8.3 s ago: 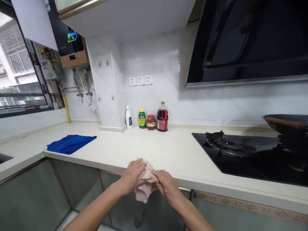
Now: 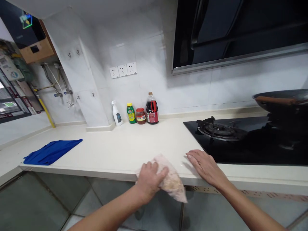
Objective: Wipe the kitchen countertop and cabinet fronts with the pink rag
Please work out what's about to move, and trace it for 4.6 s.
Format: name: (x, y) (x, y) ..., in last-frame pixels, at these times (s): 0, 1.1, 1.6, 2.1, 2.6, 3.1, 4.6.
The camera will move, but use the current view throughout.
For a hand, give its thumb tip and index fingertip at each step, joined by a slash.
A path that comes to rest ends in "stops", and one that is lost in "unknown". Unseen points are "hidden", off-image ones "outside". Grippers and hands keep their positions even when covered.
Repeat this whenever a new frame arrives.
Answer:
pink rag: (167, 178) (139, 170) (219, 176) (239, 150) (187, 151) (181, 143) (111, 153)
left hand: (160, 186)/(168, 169) (128, 156)/(127, 154) (128, 158)/(127, 154) (127, 158)/(126, 155) (127, 157)/(127, 155) (127, 159)/(127, 156) (114, 156)/(115, 149)
right hand: (190, 159)/(186, 157) (135, 180)/(133, 169) (229, 186)/(224, 174) (236, 150)/(240, 142) (186, 159)/(184, 155) (186, 145)/(185, 141) (117, 157)/(114, 152)

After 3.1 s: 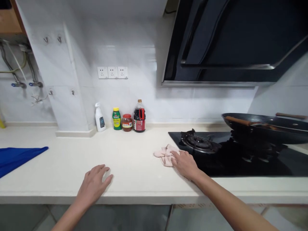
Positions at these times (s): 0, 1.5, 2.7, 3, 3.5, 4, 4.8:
pink rag: (168, 155) (88, 168) (110, 186) (171, 179) (130, 172) (148, 146) (59, 191)
left hand: (109, 176)/(108, 171) (93, 174)/(94, 164) (92, 168)/(95, 167) (98, 169)/(101, 169) (98, 171)/(101, 170) (54, 172)/(55, 171) (37, 170)/(48, 167)
right hand: (173, 158)/(171, 153) (96, 173)/(93, 166) (118, 197)/(111, 189) (174, 184)/(168, 175) (134, 181)/(129, 173) (148, 147)/(148, 143) (62, 194)/(56, 194)

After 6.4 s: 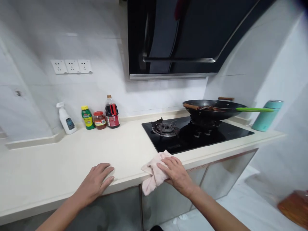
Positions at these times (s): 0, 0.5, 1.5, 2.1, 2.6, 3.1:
pink rag: (156, 171) (200, 159) (139, 164) (199, 153) (214, 160) hidden
right hand: (163, 178)/(157, 165) (208, 157)/(203, 147) (139, 173)/(138, 165) (204, 155)/(204, 151) (206, 158)/(216, 156) unknown

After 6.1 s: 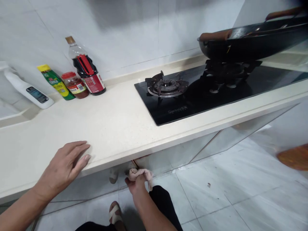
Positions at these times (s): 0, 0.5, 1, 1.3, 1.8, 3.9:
pink rag: hidden (147, 165) (114, 177) (133, 174) (74, 213) (132, 165)
left hand: (88, 158)/(90, 147) (87, 159)/(91, 149) (87, 159)/(89, 151) (89, 159)/(90, 153) (88, 159)/(88, 157) (148, 174)/(146, 164)

